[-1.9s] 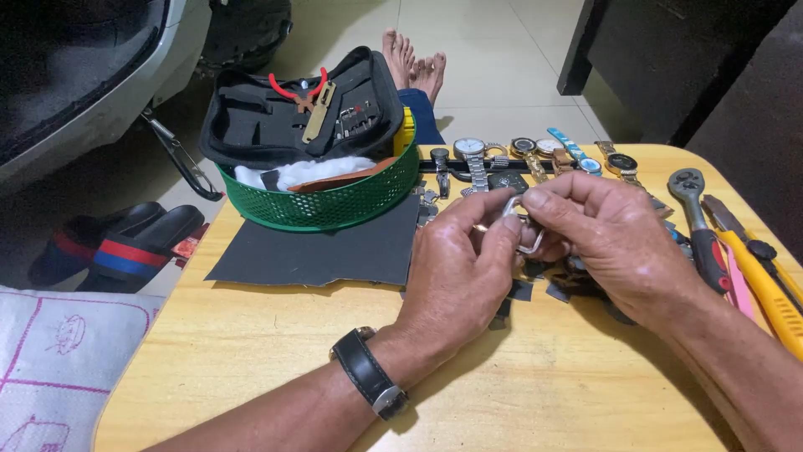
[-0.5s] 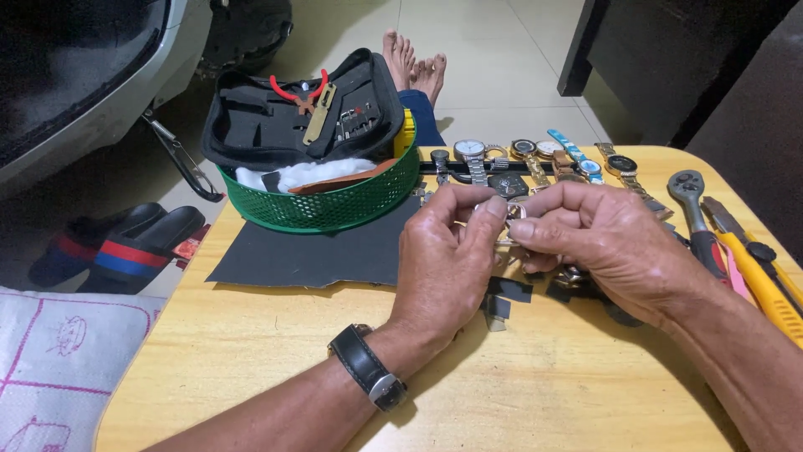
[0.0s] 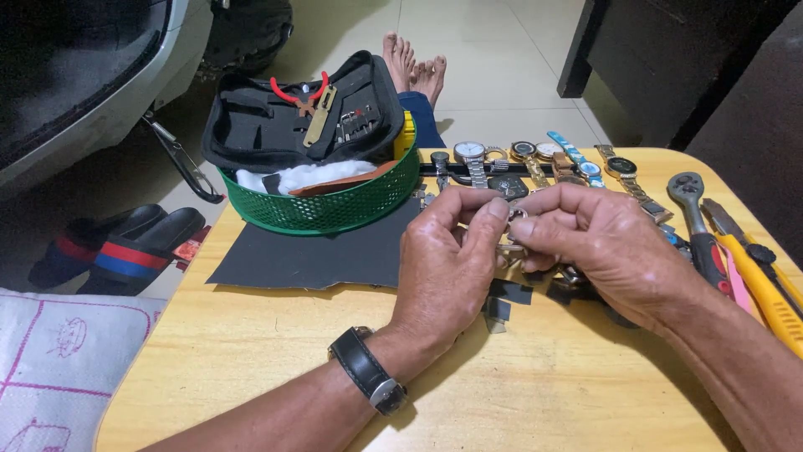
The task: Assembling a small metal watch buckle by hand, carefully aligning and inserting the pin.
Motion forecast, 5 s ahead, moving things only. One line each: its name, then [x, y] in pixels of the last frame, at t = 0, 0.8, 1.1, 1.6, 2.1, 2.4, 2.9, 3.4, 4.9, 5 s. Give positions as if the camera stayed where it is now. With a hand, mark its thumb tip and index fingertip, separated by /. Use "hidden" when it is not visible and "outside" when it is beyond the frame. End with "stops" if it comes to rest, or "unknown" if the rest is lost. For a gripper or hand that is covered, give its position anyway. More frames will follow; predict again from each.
small dark sandpaper piece: [517, 220] [526, 218] [533, 208] [534, 208] [522, 227] [528, 235] stops
right hand: [530, 233]/[516, 218] [531, 233]/[514, 212] [534, 224]/[524, 224] [537, 223]/[530, 231] [532, 218]/[522, 231] [533, 225]/[519, 218] [531, 230]/[521, 219] [532, 233]/[522, 210] [532, 229]/[533, 189] [531, 227]/[533, 186]

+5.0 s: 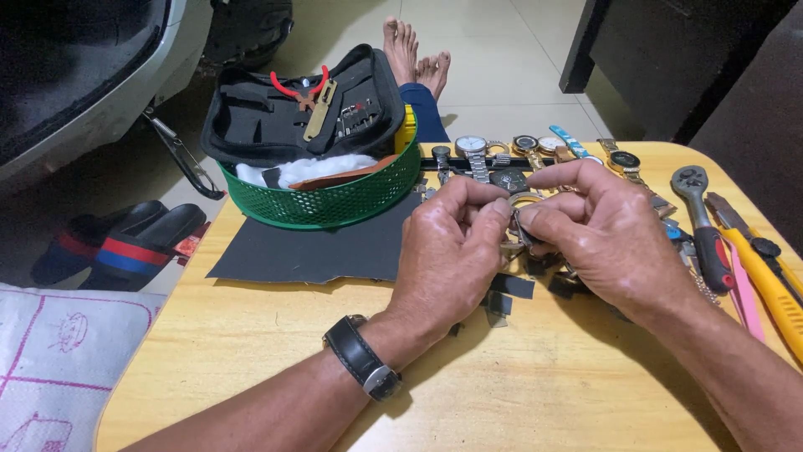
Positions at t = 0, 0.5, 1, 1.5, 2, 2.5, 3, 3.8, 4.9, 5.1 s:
small dark sandpaper piece: [527, 232] [528, 229] [529, 228] [535, 223] [530, 239] [532, 242] [530, 245] [534, 238] [539, 190] [534, 197]
left hand: [503, 211]/[508, 206] [503, 211]/[507, 205] [503, 211]/[507, 206] [502, 212]/[506, 205] [508, 217]/[512, 212] [506, 211]/[509, 207] [506, 214]/[511, 210] [508, 213]/[515, 209] [508, 231]/[508, 191] [503, 225]/[508, 187]
right hand: [532, 219]/[534, 178] [534, 214]/[531, 184] [535, 211]/[534, 179] [542, 208]/[537, 182] [535, 226]/[533, 205] [540, 227]/[536, 195] [534, 231]/[532, 201] [538, 224]/[537, 192] [551, 210]/[541, 198] [548, 203]/[536, 197]

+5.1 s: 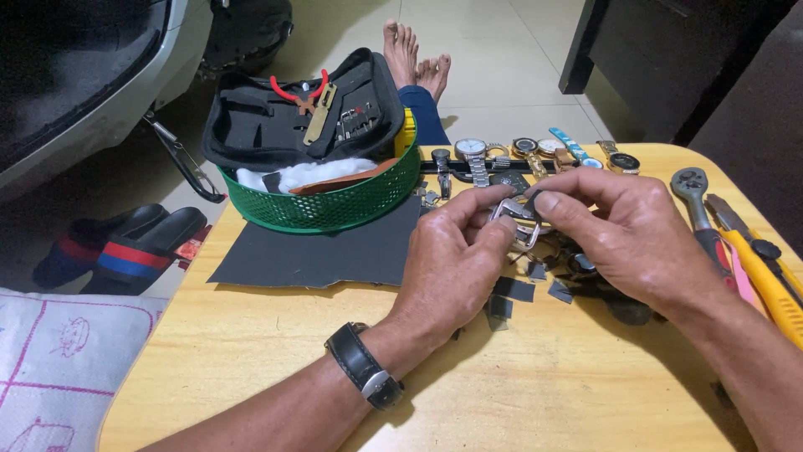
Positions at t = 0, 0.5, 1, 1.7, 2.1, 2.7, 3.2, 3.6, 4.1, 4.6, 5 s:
silver rectangular watch buckle frame: [517, 223] [523, 231] [521, 222] [529, 226] [531, 229] [539, 238] [536, 232] [535, 232] [526, 233] [525, 239] [519, 241]
small dark sandpaper piece: [533, 201] [532, 202] [531, 201] [537, 209] [531, 214] [526, 213] [533, 210] [544, 218] [535, 219] [526, 212] [519, 226]
left hand: [503, 230]/[507, 191] [514, 233]/[514, 195] [512, 228]/[512, 186] [516, 229]/[519, 190] [518, 232]/[524, 199] [522, 237]/[534, 208] [517, 232]/[527, 204] [516, 223]/[529, 207] [506, 217]/[522, 213] stops
right hand: [547, 207]/[535, 201] [545, 209]/[543, 208] [544, 211]/[540, 206] [548, 218]/[539, 203] [550, 218]/[537, 202] [545, 218]/[537, 211] [549, 215]/[535, 201] [557, 221]/[534, 204] [548, 224]/[531, 208] [541, 214]/[528, 210] [540, 223]/[526, 204]

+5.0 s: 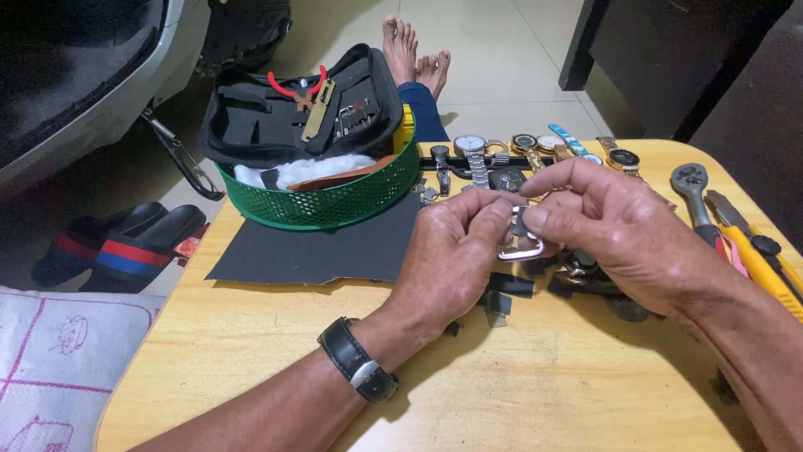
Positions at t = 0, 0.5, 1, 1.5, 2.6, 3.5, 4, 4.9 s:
silver rectangular watch buckle frame: [519, 237] [519, 236] [525, 239] [533, 226] [513, 207] [519, 219] [524, 222] [528, 225]
small dark sandpaper piece: [519, 222] [518, 225] [519, 215] [529, 191] [526, 205] [528, 201] [532, 208] [531, 207]
left hand: [508, 208]/[525, 211] [502, 211]/[521, 206] [505, 210]/[523, 229] [509, 209]/[524, 194] [499, 202]/[507, 189] [506, 210]/[517, 193] [512, 212]/[523, 191] [517, 217]/[526, 192]
right hand: [541, 219]/[527, 200] [534, 220]/[519, 200] [535, 211]/[522, 202] [547, 189]/[531, 183] [539, 203]/[518, 181] [543, 201]/[529, 203] [546, 203]/[531, 200] [547, 198]/[539, 204]

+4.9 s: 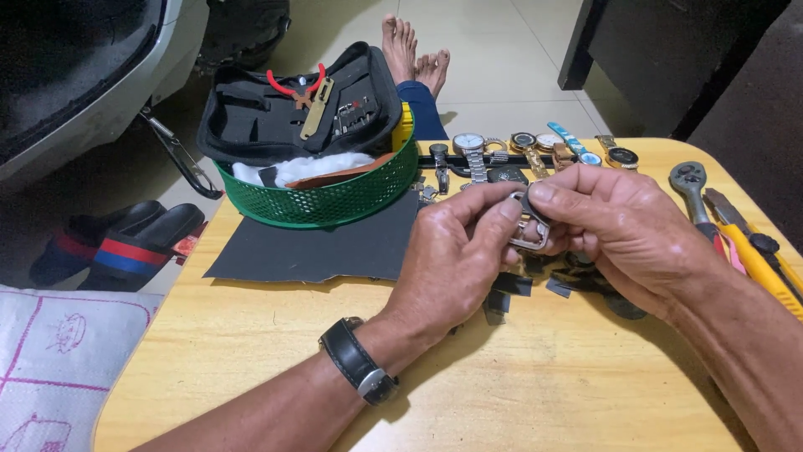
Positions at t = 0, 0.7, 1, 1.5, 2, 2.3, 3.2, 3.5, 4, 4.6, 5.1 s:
silver rectangular watch buckle frame: [527, 223] [523, 213] [528, 224] [539, 222] [532, 216] [524, 223] [511, 203] stops
small dark sandpaper piece: [531, 205] [529, 192] [527, 204] [540, 201] [564, 178] [534, 201] [522, 201] [528, 193] [518, 210] [537, 197] [536, 197]
left hand: [516, 215]/[525, 190] [505, 205]/[513, 187] [514, 214]/[524, 190] [521, 230]/[532, 195] [509, 221]/[520, 195] [505, 215]/[524, 201] [495, 205]/[504, 174] [499, 209]/[504, 175] [492, 206]/[504, 178] [506, 213]/[505, 181] [511, 217]/[496, 180]
right hand: [546, 196]/[539, 202] [545, 192]/[533, 194] [541, 206]/[533, 203] [557, 202]/[541, 196] [578, 177]/[570, 183] [547, 203]/[544, 208] [536, 205]/[515, 190] [541, 198]/[521, 197] [533, 216]/[517, 191] [546, 189]/[531, 185] [546, 191]/[543, 181]

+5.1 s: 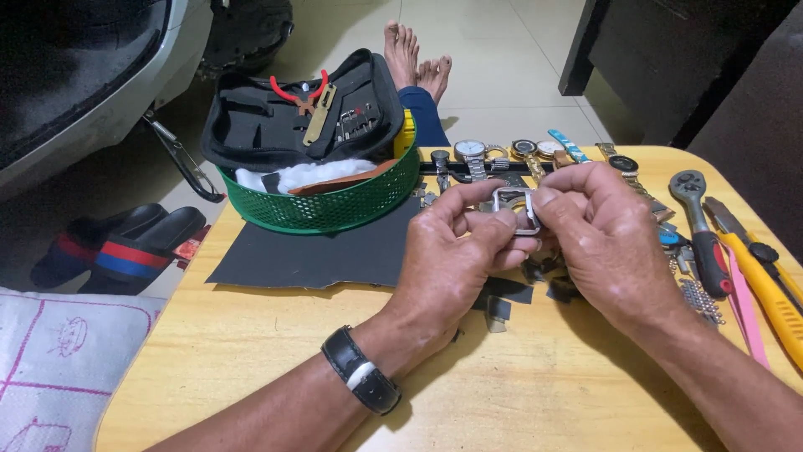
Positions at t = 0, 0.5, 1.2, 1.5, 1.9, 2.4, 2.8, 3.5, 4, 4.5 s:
left hand: [510, 225]/[496, 187] [502, 220]/[494, 192] [506, 218]/[495, 185] [506, 217]/[498, 186] [507, 220]/[498, 188] [511, 217]/[502, 188] [506, 216]/[500, 187] [511, 220]/[502, 186] [502, 212]/[506, 186] [493, 207]/[507, 188]
right hand: [545, 199]/[542, 189] [544, 199]/[547, 177] [545, 198]/[550, 169] [546, 196]/[549, 169] [545, 198]/[549, 172] [550, 190]/[552, 171] [546, 195]/[550, 173] [545, 194]/[539, 187] [544, 203]/[534, 188] [534, 207]/[533, 235]

